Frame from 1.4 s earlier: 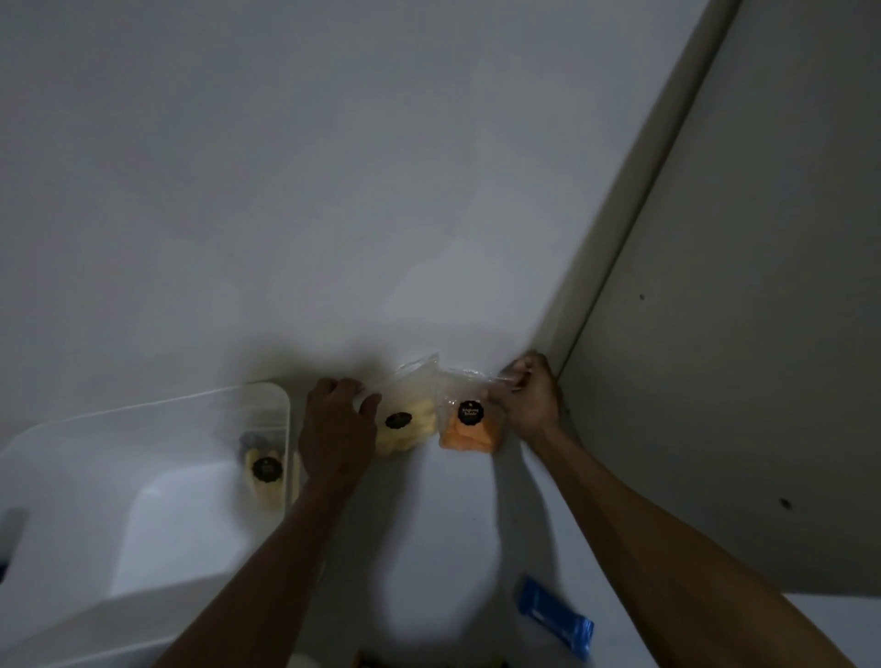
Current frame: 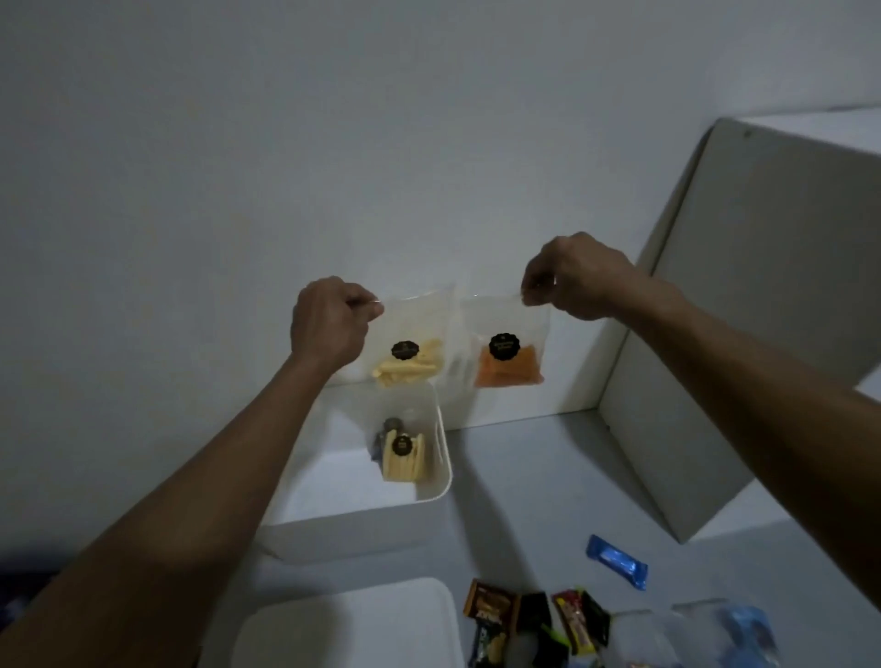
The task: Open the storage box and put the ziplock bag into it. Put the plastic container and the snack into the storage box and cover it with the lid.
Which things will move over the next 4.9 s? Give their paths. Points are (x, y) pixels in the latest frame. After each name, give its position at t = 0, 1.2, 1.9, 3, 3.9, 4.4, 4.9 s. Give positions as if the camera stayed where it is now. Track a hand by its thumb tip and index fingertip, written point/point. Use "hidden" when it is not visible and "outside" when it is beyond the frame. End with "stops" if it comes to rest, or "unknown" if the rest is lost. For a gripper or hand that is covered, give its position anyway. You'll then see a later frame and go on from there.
ziplock bag of yellow snacks: (409, 340) (380, 468) (390, 468) (401, 450) stops
ziplock bag of orange snacks: (507, 343) (400, 473) stops
clear container with light blue packets: (730, 636) (730, 636) (730, 636) (730, 636) (730, 636) outside (766, 651)
left hand: (377, 302)/(375, 301) (380, 419)/(377, 417) (377, 422)/(377, 419) (382, 413)/(366, 387) (772, 666)/(717, 620) outside/(717, 604) (833, 652)/(753, 585)
right hand: (533, 293)/(527, 296) (402, 427)/(409, 431) (409, 432)/(415, 425) (450, 438)/(453, 409) (830, 640)/(824, 605) outside/(803, 644) (864, 645)/(838, 610)

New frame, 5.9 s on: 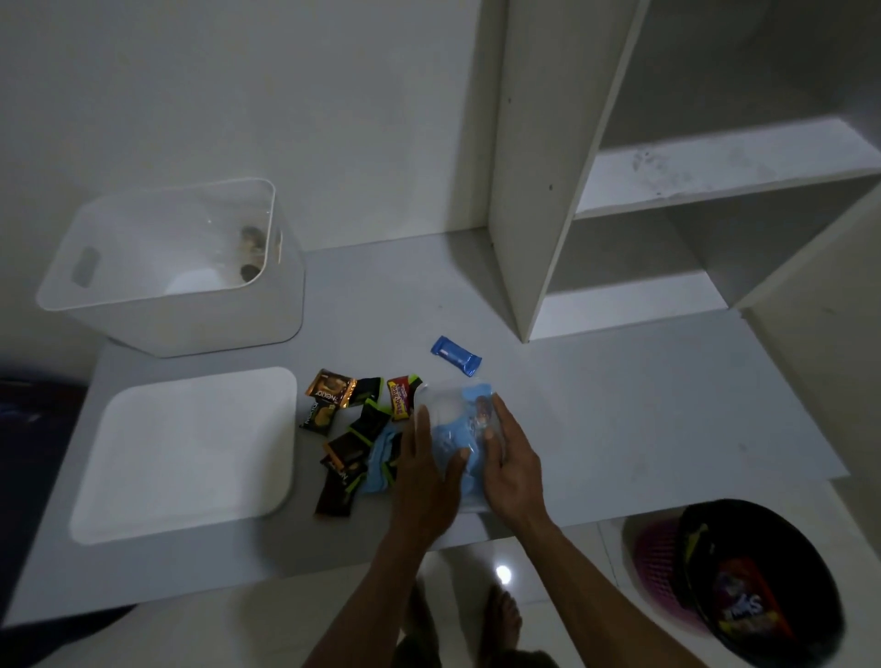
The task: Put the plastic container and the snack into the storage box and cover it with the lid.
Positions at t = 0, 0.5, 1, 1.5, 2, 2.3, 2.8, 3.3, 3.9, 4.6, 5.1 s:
clear container with light blue packets: (458, 438) (461, 421) (308, 285) (74, 186) (147, 253) (166, 264) (169, 269) (181, 267) stops
clear container with dark blue packets: (461, 482) (467, 473) (299, 330) (35, 220) (120, 276) (141, 282) (150, 294) hidden hidden hidden hidden
blue wrapped snack bar: (456, 355) (456, 355) (456, 355) (456, 355) (456, 355) (456, 355) (456, 355) (456, 355) (452, 347) (425, 401) hidden
bunch of dark snack packets: (343, 468) (343, 468) (343, 468) (343, 468) (343, 468) (343, 468) (343, 468) (343, 468) (343, 468) (345, 446) (341, 429)
red-yellow and black snack packets: (402, 395) (402, 395) (402, 395) (402, 395) (402, 395) (402, 395) (402, 395) (402, 395) (402, 395) (401, 409) (417, 417)
left hand: (470, 444)/(423, 401) (469, 431)/(420, 391) (294, 282)/(216, 238) (37, 166)/outside (127, 244)/(102, 229) (148, 257)/(124, 236) (157, 273)/(134, 240) (92, 223)/(71, 203) (321, 407)/(303, 390) (361, 449)/(351, 427) (358, 422)/(348, 423)
right hand: (487, 429)/(492, 406) (485, 422)/(498, 388) (320, 254)/(346, 210) (37, 131)/(91, 117) (131, 222)/(151, 224) (158, 249)/(171, 237) (168, 267)/(191, 241) (143, 223)/(159, 226) (429, 342)/(437, 331) (377, 446)/(385, 409) (394, 413)/(411, 401)

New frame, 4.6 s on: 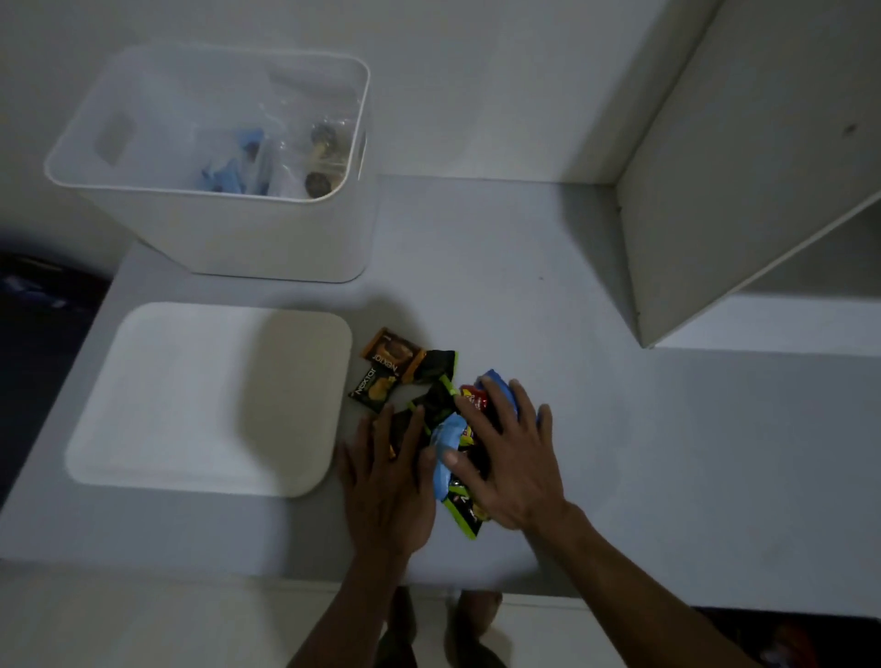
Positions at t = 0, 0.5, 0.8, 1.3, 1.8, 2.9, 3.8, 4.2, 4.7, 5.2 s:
bunch of dark snack packets: (402, 434) (398, 409) (400, 413) (376, 414) (198, 189) hidden hidden hidden hidden hidden
red-yellow and black snack packets: (475, 401) (490, 412) (478, 407) (484, 393) (360, 149) hidden hidden hidden hidden hidden
bunch of orange and black snack packets: (403, 369) (403, 369) (403, 369) (403, 369) (403, 369) (403, 369) (419, 352) (431, 351) (435, 358) (399, 352)
bunch of light blue and black-green snack packets: (457, 468) (457, 468) (457, 468) (457, 468) (457, 468) (457, 468) (501, 392) (495, 368) (498, 369) (505, 361)
left hand: (425, 446)/(413, 412) (424, 409)/(408, 403) (428, 402)/(411, 416) (399, 395)/(393, 415) (182, 136)/(201, 185) (210, 118)/(239, 137) (456, 372)/(452, 344) (451, 359)/(437, 346) (448, 361)/(444, 345) (408, 354)/(401, 339)
right hand: (449, 450)/(460, 399) (471, 407)/(492, 394) (478, 409)/(489, 393) (478, 408)/(474, 384) (341, 156)/(326, 117) (403, 185)/(446, 157) (470, 397)/(504, 367) (471, 364)/(497, 352) (468, 376)/(489, 355) (468, 373)/(494, 346)

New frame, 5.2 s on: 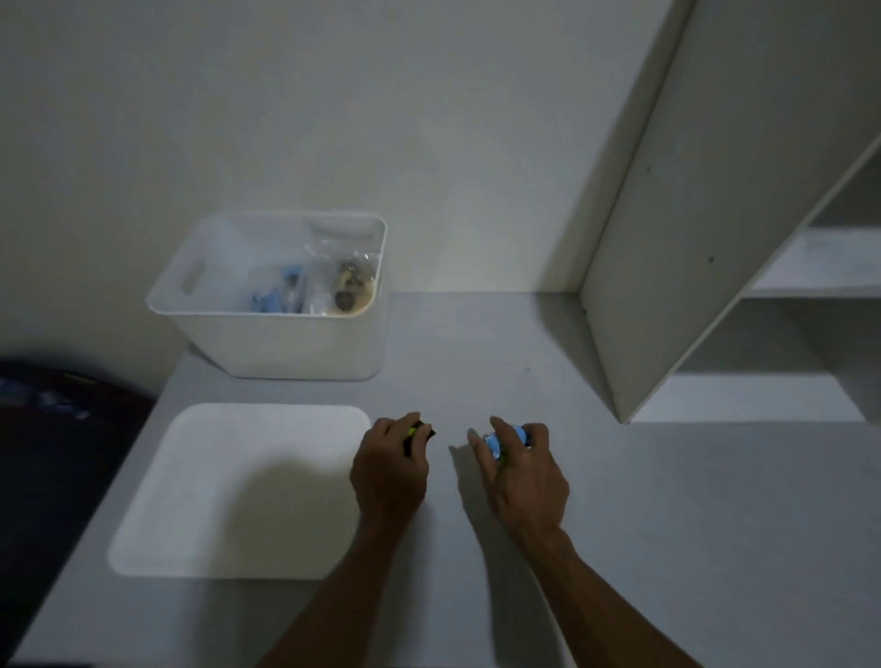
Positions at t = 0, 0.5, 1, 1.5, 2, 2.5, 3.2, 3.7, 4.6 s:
bunch of orange and black snack packets: (413, 435) (249, 241) (308, 311) (308, 311) hidden hidden hidden hidden hidden
bunch of light blue and black-green snack packets: (504, 441) (360, 247) (332, 304) (332, 304) (332, 304) (332, 304) (332, 304) hidden hidden
white storage box lid: (245, 489) (245, 489) (245, 489) (245, 489) (245, 489) (241, 486) (203, 506) (149, 376) (264, 256)
left hand: (423, 433)/(417, 421) (246, 219)/(240, 213) (265, 224)/(290, 256) (195, 214)/(238, 238) (150, 472)/(158, 462) (175, 490)/(162, 462) (144, 520)/(105, 481) (95, 383)/(55, 339) (230, 261)/(182, 246)
right hand: (474, 447)/(493, 424) (297, 216)/(327, 210) (329, 220)/(334, 249) (339, 240)/(346, 256) (319, 449)/(348, 431) (310, 491)/(350, 463) (261, 542)/(343, 491) (229, 399)/(316, 354) (320, 260)/(376, 243)

